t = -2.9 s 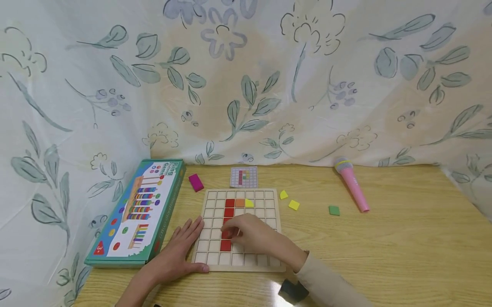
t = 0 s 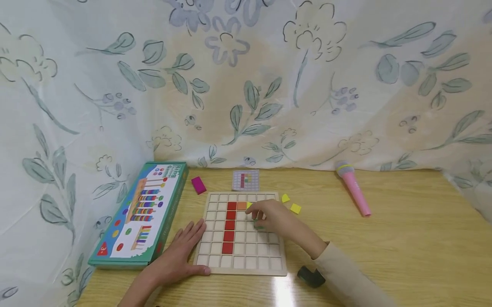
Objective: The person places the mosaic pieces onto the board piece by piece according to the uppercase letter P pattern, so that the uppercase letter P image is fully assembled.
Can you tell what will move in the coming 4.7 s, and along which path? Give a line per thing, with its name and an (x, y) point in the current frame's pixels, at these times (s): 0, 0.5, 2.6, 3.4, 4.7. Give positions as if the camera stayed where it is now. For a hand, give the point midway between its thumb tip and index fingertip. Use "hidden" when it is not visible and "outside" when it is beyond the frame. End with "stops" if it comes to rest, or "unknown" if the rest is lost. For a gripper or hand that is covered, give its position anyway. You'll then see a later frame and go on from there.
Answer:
green square tile: (259, 227) (242, 226) stops
yellow quarter-circle tile: (285, 199) (285, 199) (282, 197) (250, 216) (250, 225)
right hand: (252, 221) (236, 221) (283, 195) (248, 216) (248, 219)

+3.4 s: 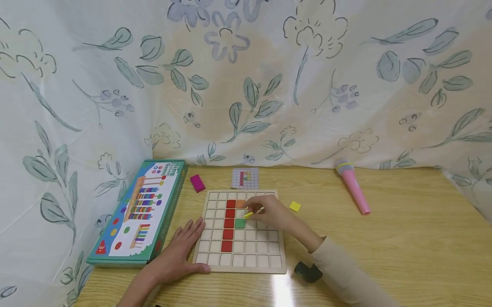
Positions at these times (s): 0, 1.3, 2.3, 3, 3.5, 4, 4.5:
yellow square tile: (295, 206) (295, 206) (295, 206) (294, 207) (292, 207) (280, 206) (251, 211)
right hand: (248, 214) (248, 218) (247, 219) (295, 199) (293, 206) (279, 201) (247, 208)

